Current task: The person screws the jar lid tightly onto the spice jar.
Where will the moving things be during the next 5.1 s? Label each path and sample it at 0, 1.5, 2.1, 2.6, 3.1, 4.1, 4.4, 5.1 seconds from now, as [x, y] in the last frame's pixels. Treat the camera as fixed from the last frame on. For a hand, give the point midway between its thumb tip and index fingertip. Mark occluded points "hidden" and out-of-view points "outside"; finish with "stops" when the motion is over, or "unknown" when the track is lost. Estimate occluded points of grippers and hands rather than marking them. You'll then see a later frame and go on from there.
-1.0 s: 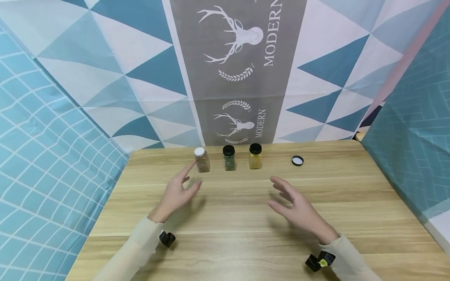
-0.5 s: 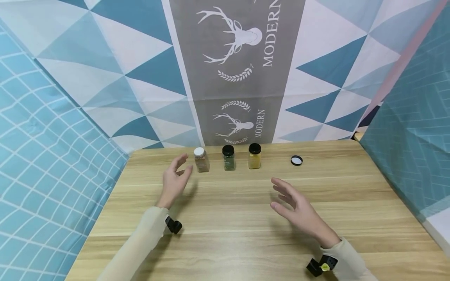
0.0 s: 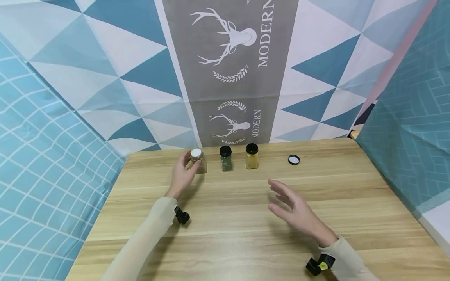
glass jar of brown spice with white insert: [199, 161] [202, 170] [209, 179] [216, 183] [225, 186] [239, 194] [239, 194] [242, 196]
left hand: [190, 155] [199, 165] [206, 174] [215, 180] [224, 184] [238, 194] [238, 194] [241, 198]
right hand: [266, 194] [265, 192] [264, 192] [272, 188] [279, 177] [285, 166] [288, 162] [291, 148]

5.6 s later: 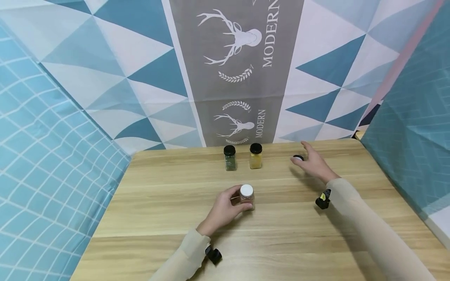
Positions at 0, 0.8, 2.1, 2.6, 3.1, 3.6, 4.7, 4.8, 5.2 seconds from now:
black jar lid with white liner: [298, 158] [297, 160] [297, 159] [295, 161] [294, 163] [289, 166] [279, 173] stops
right hand: [295, 149] [295, 155] [294, 158] [291, 161] [289, 163] [285, 167] [276, 174] stops

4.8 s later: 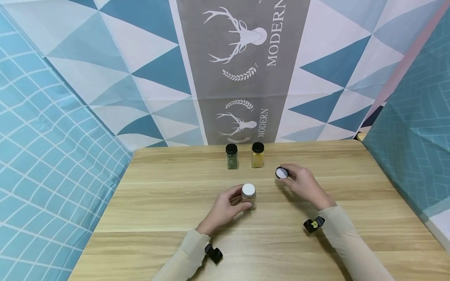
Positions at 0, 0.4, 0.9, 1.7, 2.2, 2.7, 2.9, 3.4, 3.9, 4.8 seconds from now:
black jar lid with white liner: [282, 173] [279, 174] [278, 173] [275, 176] [272, 177] [268, 180] [267, 181] [264, 185] [262, 187] [261, 185]
right hand: [278, 174] [275, 175] [274, 174] [271, 177] [268, 179] [263, 181] [262, 182] [258, 186] [257, 188] [253, 187]

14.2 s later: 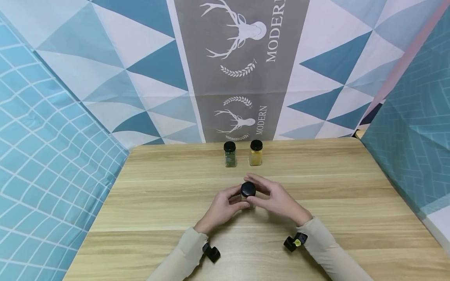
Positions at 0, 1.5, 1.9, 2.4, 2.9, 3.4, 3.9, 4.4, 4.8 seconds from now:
glass jar of brown spice with white insert: [247, 198] [247, 198] [246, 198] [247, 199] [248, 199] [248, 200] [246, 198] [240, 195] [233, 191]
black jar lid with white liner: [248, 189] [248, 189] [248, 189] [248, 190] [249, 191] [249, 191] [247, 189] [241, 187] [233, 182]
left hand: [247, 196] [247, 196] [246, 197] [245, 196] [246, 196] [247, 197] [245, 194] [239, 192] [231, 188]
right hand: [243, 187] [243, 190] [239, 190] [239, 193] [242, 194] [242, 195] [240, 196] [234, 194] [227, 191]

